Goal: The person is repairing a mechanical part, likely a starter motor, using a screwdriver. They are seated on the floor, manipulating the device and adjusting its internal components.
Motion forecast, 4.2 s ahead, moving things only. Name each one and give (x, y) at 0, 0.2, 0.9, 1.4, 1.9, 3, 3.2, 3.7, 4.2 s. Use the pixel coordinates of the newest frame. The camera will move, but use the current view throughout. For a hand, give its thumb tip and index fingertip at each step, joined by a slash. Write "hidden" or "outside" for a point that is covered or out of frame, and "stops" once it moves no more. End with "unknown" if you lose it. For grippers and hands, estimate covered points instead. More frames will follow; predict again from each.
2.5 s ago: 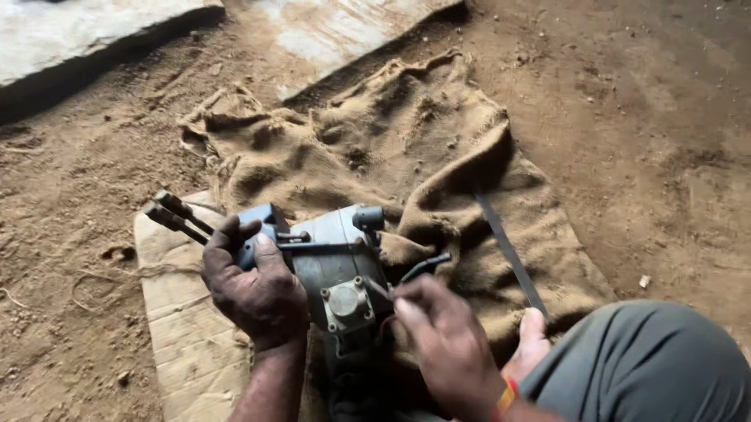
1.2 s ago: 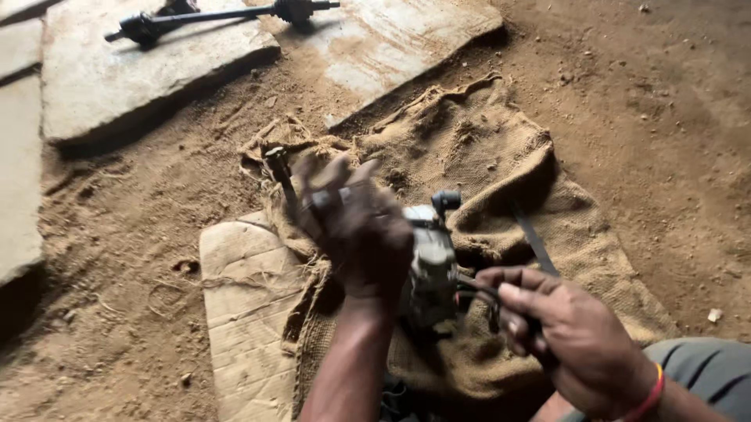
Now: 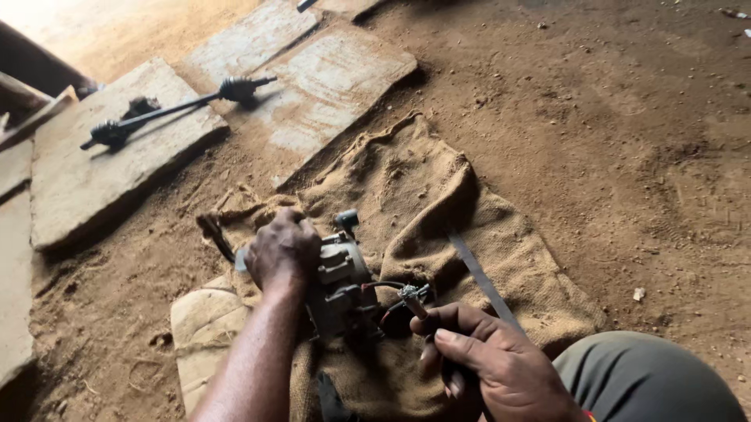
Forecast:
grey metal motor-like unit with black bracket and pipes: (329, 287) (328, 290) (325, 296) (325, 302) (325, 298) (321, 303) (317, 299) (318, 302) (312, 299)
small screwdriver: (425, 319) (412, 313) (328, 265) (342, 276) (338, 279) (370, 268) (347, 262) (344, 277) (327, 293)
left hand: (303, 220)/(302, 225) (296, 229)/(298, 238) (296, 231)/(303, 232) (287, 235)/(297, 234) (287, 236)/(297, 239) (274, 234)/(285, 235) (282, 237)/(287, 232) (279, 238)/(283, 233) (269, 231)/(273, 232)
right hand: (443, 334)/(422, 329) (421, 319)/(405, 321) (326, 266)/(336, 259) (342, 278)/(355, 274) (339, 289)/(357, 290) (365, 265)/(377, 269) (353, 260)/(364, 267) (347, 271)/(367, 279) (335, 290)/(338, 288)

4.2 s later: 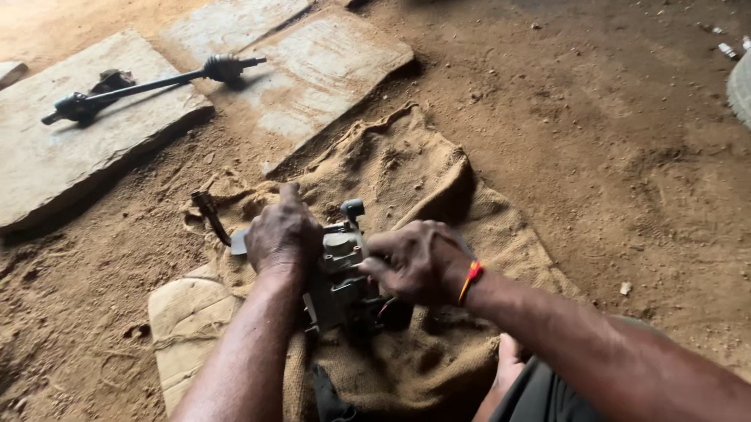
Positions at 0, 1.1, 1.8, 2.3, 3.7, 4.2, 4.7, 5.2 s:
grey metal motor-like unit with black bracket and pipes: (332, 275) (344, 272) (333, 276) (338, 277) (342, 282) (376, 288) (408, 272) (385, 265)
small screwdriver: (361, 265) (391, 251) (388, 246) (377, 261) (371, 289) (414, 254) (416, 246) (418, 237)
left hand: (293, 203)/(295, 204) (302, 207)/(304, 201) (296, 207)/(293, 192) (300, 218)/(299, 205) (317, 207)/(310, 182) (397, 186)/(397, 160) (414, 193)/(399, 183) (348, 185)/(339, 172)
right hand: (371, 262)/(372, 261) (393, 243)/(409, 256) (399, 241)/(417, 252) (370, 253)/(375, 255) (377, 296)/(380, 297) (417, 258)/(419, 253) (451, 265)/(458, 263) (426, 235)/(425, 231)

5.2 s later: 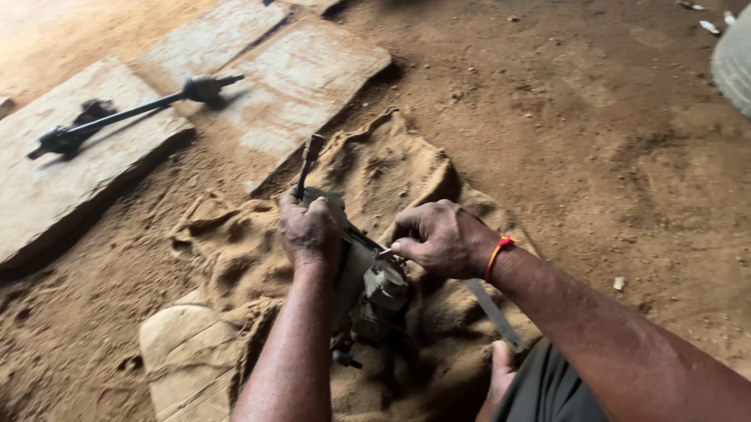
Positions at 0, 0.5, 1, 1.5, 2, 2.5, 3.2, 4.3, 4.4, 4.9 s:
grey metal motor-like unit with black bracket and pipes: (364, 279) (350, 277) (348, 278) (348, 281) (357, 281) (343, 280) (341, 288) (335, 293) (337, 296) (333, 287)
small screwdriver: (391, 251) (366, 269) (355, 263) (363, 264) (370, 265) (357, 282) (357, 272) hidden hidden hidden
left hand: (317, 201)/(309, 187) (302, 202)/(294, 197) (304, 207)/(303, 212) (303, 203)/(305, 207) (323, 197)/(325, 202) (307, 202)/(311, 209) (314, 205)/(318, 202) (313, 203)/(320, 198) (316, 204)/(320, 203) (312, 203)/(313, 197)
right hand: (398, 248)/(398, 243) (372, 268)/(376, 263) (359, 267)/(362, 257) (377, 263)/(377, 258) (376, 276)/(372, 263) (365, 281)/(370, 274) (359, 282)/(356, 273) (356, 292)/(357, 283) (352, 294)/(353, 284) (349, 295)/(350, 283)

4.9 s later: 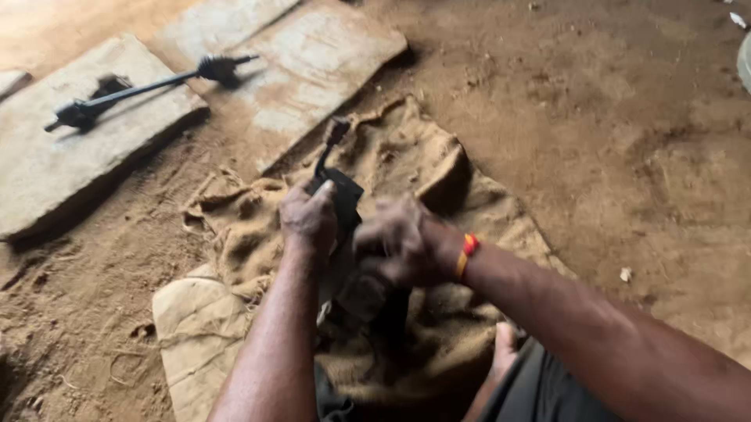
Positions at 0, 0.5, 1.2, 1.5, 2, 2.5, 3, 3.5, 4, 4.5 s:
grey metal motor-like unit with black bracket and pipes: (344, 270) (343, 270) (357, 262) (354, 261) (362, 261) (360, 266) stops
left hand: (327, 187)/(327, 182) (328, 185)/(331, 182) (331, 183)/(331, 184) (329, 185)/(331, 183) (340, 182)/(342, 182) (339, 186)/(343, 182) (336, 187)/(343, 185) (328, 185)/(333, 183) (345, 177)/(348, 176) (344, 183)/(351, 180)
right hand: (362, 274)/(364, 263) (367, 269)/(367, 262) (386, 241)/(389, 236) (383, 253)/(381, 242) (395, 253)/(391, 247) (399, 269)/(395, 262) (403, 268)/(387, 261) (382, 247)/(390, 243) (378, 258)/(377, 257) (377, 266)/(374, 258)

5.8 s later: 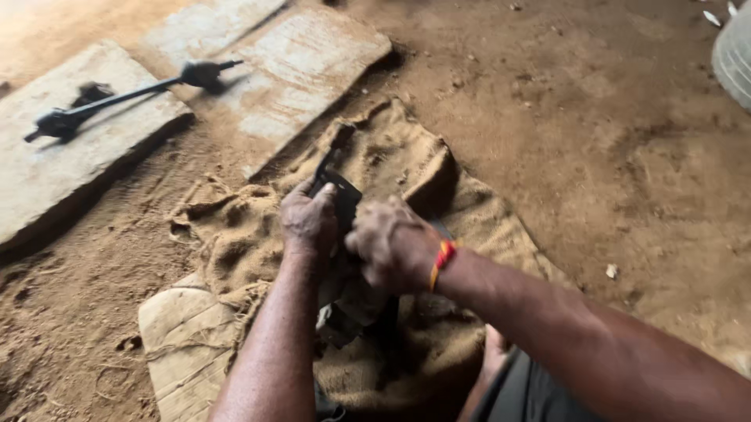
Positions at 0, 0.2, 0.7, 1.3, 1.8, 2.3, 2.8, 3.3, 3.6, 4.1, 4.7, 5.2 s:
grey metal motor-like unit with black bracket and pipes: (343, 275) (332, 275) (341, 272) (332, 276) (334, 274) (332, 265) (335, 265) (336, 270) (336, 270) (334, 272) (323, 281) (323, 282)
small screwdriver: hidden hidden (363, 249) (361, 262) (369, 270) (374, 273) (361, 243) (359, 247) (381, 215) (393, 229) (372, 234) (376, 248)
left hand: (334, 183)/(339, 177) (332, 183)/(337, 178) (325, 188)/(327, 178) (316, 190)/(320, 184) (310, 190)/(315, 185) (312, 185)/(315, 180) (318, 188)/(322, 192) (315, 187)/(319, 186) (312, 188)/(316, 182) (316, 192)/(318, 186) (316, 206)/(309, 199) (307, 207)/(299, 204)
right hand: (368, 267)/(368, 262) (355, 289)/(356, 278) (374, 252)/(364, 248) (367, 269)/(361, 263) (364, 274)/(362, 256) (382, 278)/(367, 262) (376, 255)/(364, 248) (379, 254)/(370, 250) (388, 224)/(385, 228) (391, 230)/(390, 231) (381, 233)/(375, 231) (377, 250)/(369, 245)

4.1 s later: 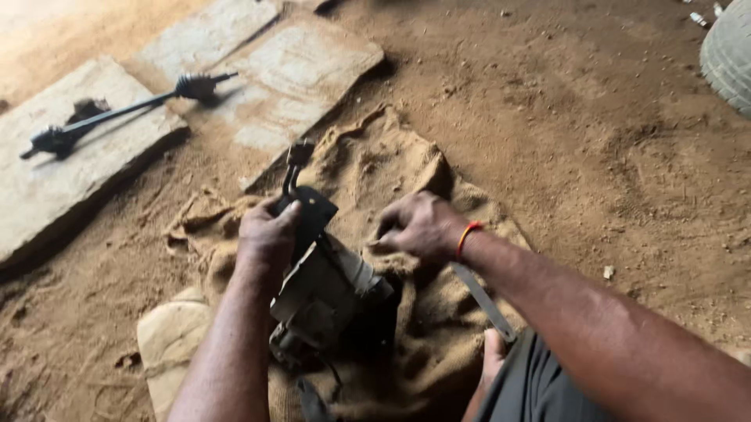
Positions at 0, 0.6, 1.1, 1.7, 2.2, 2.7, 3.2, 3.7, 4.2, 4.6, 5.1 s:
grey metal motor-like unit with black bracket and pipes: (322, 287) (310, 298) (310, 299) (308, 295) (305, 297) stops
small screwdriver: (378, 241) (357, 247) (362, 262) (360, 278) (364, 272) (341, 270) (327, 280) (333, 287) (335, 294) (373, 270) (358, 275)
left hand: (300, 207)/(302, 201) (300, 222)/(293, 215) (290, 224)/(282, 221) (290, 223)/(282, 221) (288, 224)/(280, 222) (287, 225)/(279, 224) (285, 223)/(278, 222) (286, 220)/(281, 219) (286, 220)/(279, 217) stops
right hand: (375, 243)/(375, 244) (366, 246)/(360, 244) (362, 263)/(355, 258) (364, 277)/(359, 281) (370, 263)/(365, 260) (347, 271)/(352, 268) (337, 269)/(342, 270) (336, 287)/(338, 282) (340, 292)/(341, 288) (363, 267)/(369, 262) (369, 266)/(374, 272)

